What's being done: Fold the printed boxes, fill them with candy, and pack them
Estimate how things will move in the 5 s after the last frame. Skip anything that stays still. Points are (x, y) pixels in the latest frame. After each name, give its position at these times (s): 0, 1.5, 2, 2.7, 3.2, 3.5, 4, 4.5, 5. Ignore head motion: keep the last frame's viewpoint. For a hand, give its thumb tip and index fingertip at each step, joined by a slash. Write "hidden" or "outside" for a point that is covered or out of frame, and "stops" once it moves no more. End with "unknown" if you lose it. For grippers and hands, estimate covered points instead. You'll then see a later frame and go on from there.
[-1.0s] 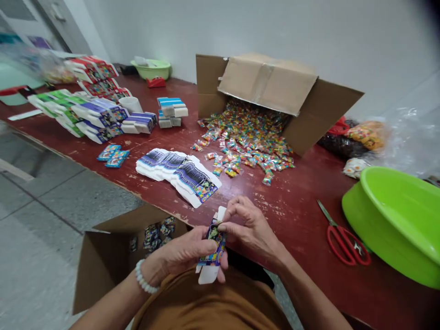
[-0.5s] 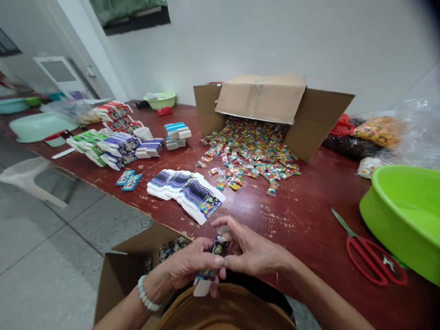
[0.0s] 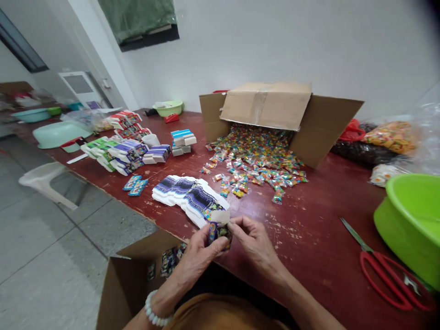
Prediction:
purple printed candy box: (219, 231) (217, 248) (222, 247) (219, 247) (220, 249) (219, 248) (217, 243) (221, 248) (222, 248)
left hand: (228, 237)/(224, 232) (218, 228)/(223, 225) (223, 227)/(226, 227) (221, 226)/(223, 223) (220, 228)/(226, 227) (219, 227)/(226, 230) (211, 225)/(221, 218) (217, 226)/(225, 222) (221, 225)/(228, 223)
right hand: (226, 224)/(225, 231) (220, 226)/(219, 228) (221, 222)/(223, 229) (221, 230)/(218, 224) (224, 227)/(219, 232) (222, 224)/(220, 226) (224, 229)/(225, 225) (223, 228)/(222, 226) (222, 228)/(224, 229)

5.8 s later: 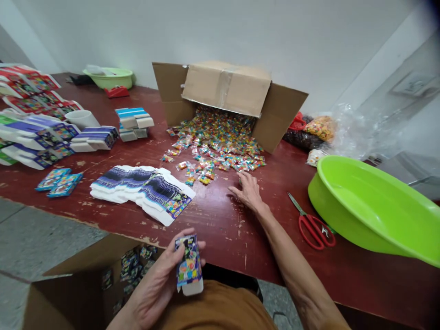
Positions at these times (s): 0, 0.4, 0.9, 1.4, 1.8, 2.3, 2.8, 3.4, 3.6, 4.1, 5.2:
purple printed candy box: (188, 262) (156, 308) (181, 252) (189, 255) (181, 253) (178, 262) (174, 261) hidden hidden hidden hidden
purple printed candy box: (177, 204) (177, 204) (177, 204) (177, 204) (177, 204) (177, 204) (177, 204) (177, 204) (177, 203) (159, 261) (170, 255)
left hand: (191, 245)/(192, 232) (151, 324)/(156, 307) (189, 260)/(195, 239) (196, 263)/(201, 233) (189, 241)/(193, 227) (180, 227)/(192, 232) (172, 223)/(191, 220) (115, 238)/(111, 226) (142, 231)/(135, 217) (171, 258)/(187, 252) (171, 234)/(167, 230)
right hand: (229, 187)/(231, 177) (232, 189)/(232, 186) (189, 240)/(185, 233) (193, 239)/(183, 221) (190, 227)/(183, 214) (182, 240)/(180, 242) (175, 245)/(178, 245) (181, 204)/(193, 190) (183, 199)/(194, 191) (171, 222)/(175, 215) (174, 226)/(178, 224)

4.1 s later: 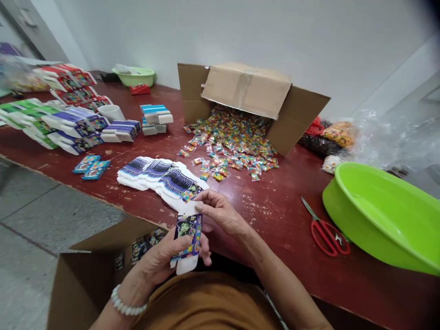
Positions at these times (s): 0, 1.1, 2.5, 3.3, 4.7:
purple printed candy box: (188, 237) (193, 235) (189, 230) (191, 227) (184, 243)
small wrapped candy: (219, 176) (219, 176) (219, 176) (219, 176) (193, 225)
left hand: (194, 238)/(206, 237) (192, 219)/(187, 216) (186, 206)/(194, 211) (184, 205)/(199, 219) (193, 242)/(193, 228)
right hand: (194, 207)/(196, 202) (194, 212)/(197, 211) (191, 211)/(191, 214) (188, 208)/(189, 209) (194, 219)/(194, 213)

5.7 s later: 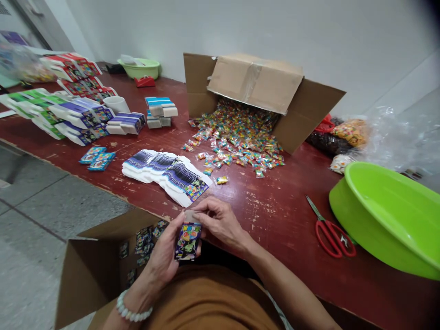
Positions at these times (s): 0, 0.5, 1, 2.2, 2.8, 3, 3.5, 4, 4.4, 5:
purple printed candy box: (188, 240) (188, 237) (185, 239) (138, 236) hidden hidden hidden hidden hidden hidden
purple printed candy box: (195, 190) (195, 190) (195, 190) (195, 190) (197, 200) (190, 229) (186, 227) (195, 225) (193, 234) (188, 229)
left hand: (192, 213)/(198, 219) (188, 211)/(198, 211) (189, 218)/(193, 205) (137, 216)/(137, 208) (168, 209)/(165, 195) (189, 224)/(204, 222) (201, 221)/(198, 221) (192, 219)/(186, 206) (191, 216)/(187, 212) (183, 204)/(199, 218)
right hand: (191, 217)/(190, 217) (193, 210)/(189, 210) (188, 219)/(187, 223) (200, 191)/(205, 176) (208, 183)/(212, 185) (199, 200)/(202, 198) (192, 210)/(194, 210) (197, 207)/(198, 205) (193, 213)/(195, 207) (190, 208)/(191, 208)

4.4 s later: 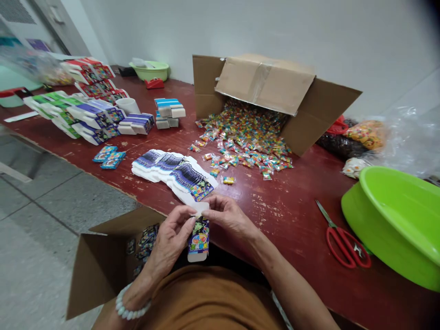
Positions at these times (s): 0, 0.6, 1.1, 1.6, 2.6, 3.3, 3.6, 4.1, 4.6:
purple printed candy box: (199, 235) (194, 230) (193, 231) (193, 233) (173, 244) (185, 245) (185, 239) (192, 236) (186, 249)
small yellow wrapped candy: (228, 181) (228, 181) (228, 181) (228, 181) (217, 196) (195, 225) (192, 233) hidden hidden
left hand: (197, 217)/(193, 212) (190, 205)/(205, 219) (192, 207)/(204, 212) (193, 207)/(201, 202) (181, 251)/(187, 230) (194, 249)/(204, 218) (197, 248)/(202, 221) (200, 251)/(202, 223) (187, 224)/(198, 227)
right hand: (200, 213)/(202, 208) (196, 209)/(197, 209) (197, 212)/(199, 215) (196, 215)/(194, 219) (218, 189)/(215, 195) (196, 229)/(187, 223) (197, 232)/(190, 233) (195, 226)/(197, 229) (188, 229)/(187, 231)

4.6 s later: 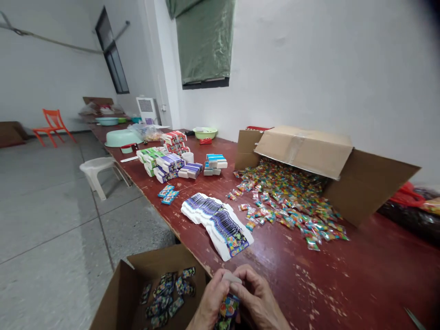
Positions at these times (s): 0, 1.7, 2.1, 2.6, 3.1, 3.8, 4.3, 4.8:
purple printed candy box: (236, 243) (236, 243) (236, 243) (243, 240) (244, 273) (243, 264) (239, 287) (236, 284)
left hand: (230, 277)/(238, 285) (197, 252)/(192, 241) (234, 247)/(232, 232) (235, 244)/(231, 227) (262, 290)/(263, 301) (246, 264)/(230, 238) (243, 259)/(238, 266) (241, 254)/(248, 272)
right hand: (230, 283)/(226, 286) (270, 239)/(267, 230) (246, 240)/(249, 228) (256, 231)/(257, 236) (254, 245)/(252, 242) (251, 249)/(255, 240) (247, 259)/(248, 267) (246, 260)/(243, 265)

